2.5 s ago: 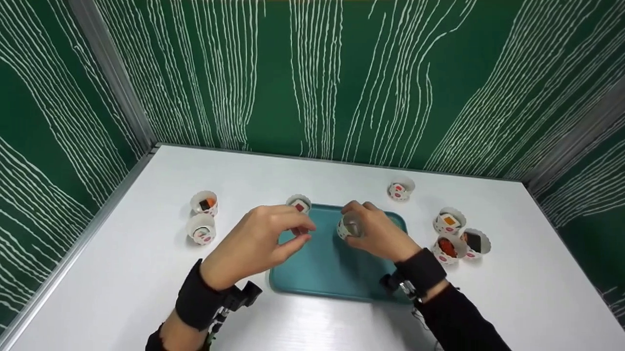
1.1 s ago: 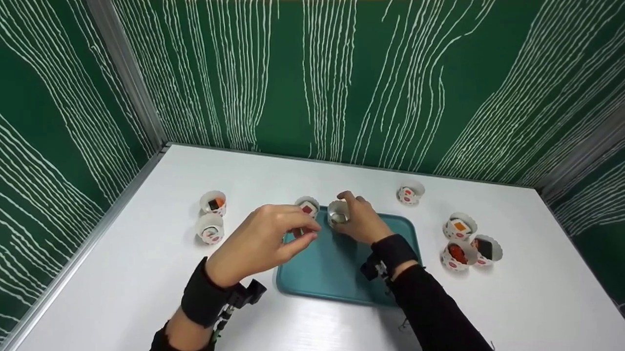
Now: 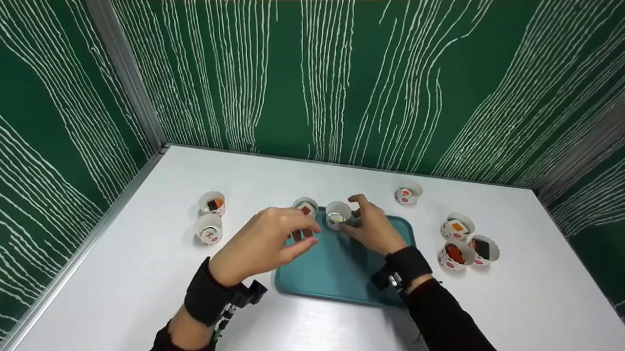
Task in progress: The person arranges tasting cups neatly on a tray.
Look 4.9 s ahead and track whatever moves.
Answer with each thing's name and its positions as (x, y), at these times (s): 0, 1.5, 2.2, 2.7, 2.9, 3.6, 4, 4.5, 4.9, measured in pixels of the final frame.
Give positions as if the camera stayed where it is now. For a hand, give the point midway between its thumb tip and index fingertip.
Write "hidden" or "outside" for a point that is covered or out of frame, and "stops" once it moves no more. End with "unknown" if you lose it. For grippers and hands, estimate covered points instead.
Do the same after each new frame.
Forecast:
paper cup with orange and black sushi: (212, 204) (212, 204) (212, 204) (212, 204) (212, 204) hidden hidden hidden (229, 195)
left hand: (331, 236) (334, 227) (330, 229) (304, 203) (284, 193) (234, 189) (232, 196) (234, 196) (242, 192)
right hand: (357, 212) (371, 223) (380, 235) (389, 237) (392, 238) stops

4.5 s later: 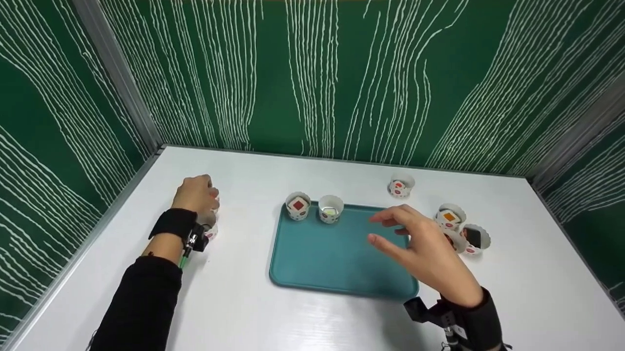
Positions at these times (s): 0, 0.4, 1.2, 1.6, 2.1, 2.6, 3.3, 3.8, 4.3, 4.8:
paper cup with orange and black sushi: hidden (220, 192) (264, 187) (286, 194) (323, 212) (340, 229) (349, 239) (349, 237) (349, 235) (354, 232)
left hand: (228, 193) (235, 189) (281, 186) (305, 194) (339, 211) (359, 226) (370, 236) (360, 231) stops
right hand: (382, 228) (382, 228) (386, 225) (386, 224) (384, 225) (378, 229) (374, 233) stops

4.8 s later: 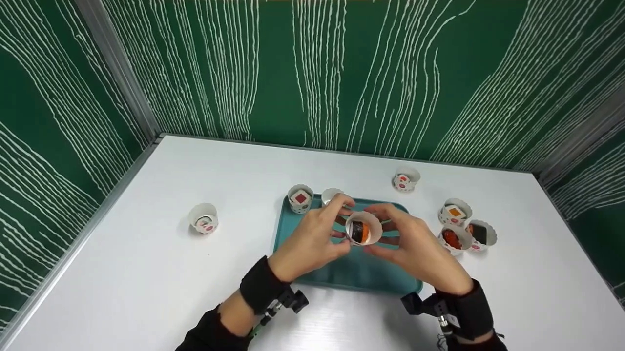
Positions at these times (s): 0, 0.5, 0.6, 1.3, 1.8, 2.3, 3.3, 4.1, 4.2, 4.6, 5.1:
paper cup with orange and black sushi: (362, 229) (368, 230) (370, 231) (377, 239) (375, 240) (371, 228) (366, 209) stops
left hand: (365, 223) (364, 230) (368, 232) (376, 241) (366, 236) (351, 226) (341, 220) stops
right hand: (375, 228) (374, 228) (375, 228) (377, 239) (376, 239) (377, 227) (373, 208) (372, 209) (371, 209) (370, 201) (373, 202)

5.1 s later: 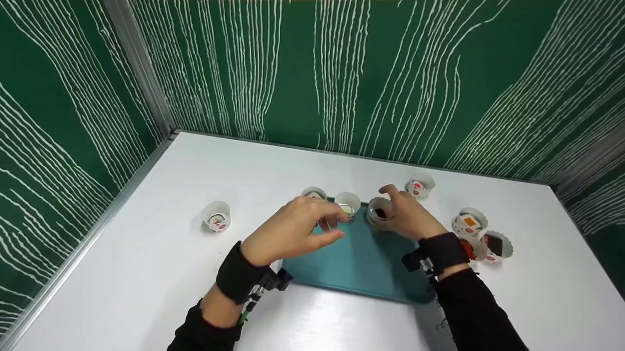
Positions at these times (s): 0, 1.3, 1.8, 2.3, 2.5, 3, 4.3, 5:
paper cup with round pink-centered sushi: (216, 216) (216, 216) (216, 216) (216, 216) (216, 216) (221, 214) (227, 213) (259, 208)
left hand: (357, 229) (353, 229) (306, 212) (260, 203) (251, 203) (240, 210) (241, 208) (271, 207)
right hand: (387, 208) (403, 223) (408, 231) (408, 237) (410, 240) (414, 249) (422, 244) (428, 239)

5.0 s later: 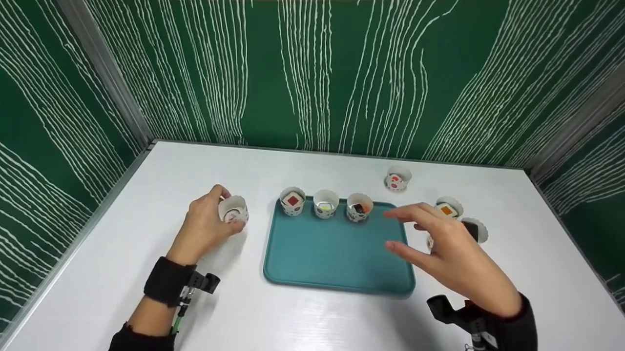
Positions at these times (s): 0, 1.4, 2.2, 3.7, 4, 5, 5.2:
paper cup with round pink-centered sushi: (232, 212) (327, 221) (356, 233) (364, 230) (370, 233) (374, 242) (375, 242)
left hand: (248, 210) (349, 221) (377, 232) (366, 231) (369, 234) (378, 243) (379, 246)
right hand: (397, 230) (396, 225) (383, 239) (381, 231) (380, 231) (383, 241) (384, 241)

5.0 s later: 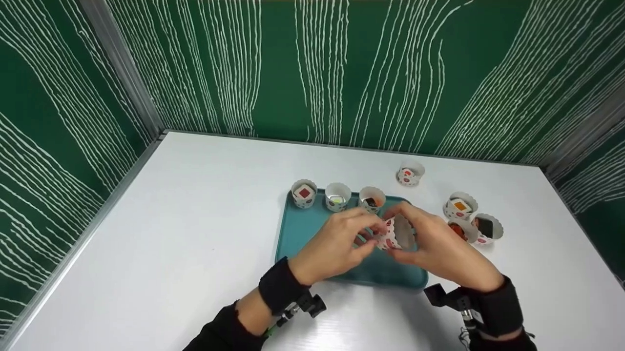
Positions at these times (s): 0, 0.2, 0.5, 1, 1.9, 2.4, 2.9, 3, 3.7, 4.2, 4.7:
paper cup with round pink-centered sushi: (395, 234) (397, 234) (398, 229) (409, 214) (397, 207) stops
left hand: (394, 236) (394, 240) (387, 234) (366, 209) (363, 206) (362, 207) (363, 207) (363, 207) (361, 206) stops
right hand: (398, 235) (399, 235) (403, 230) (417, 213) (405, 211) (402, 211) (403, 204) (404, 203) (411, 181) (423, 165) (418, 160)

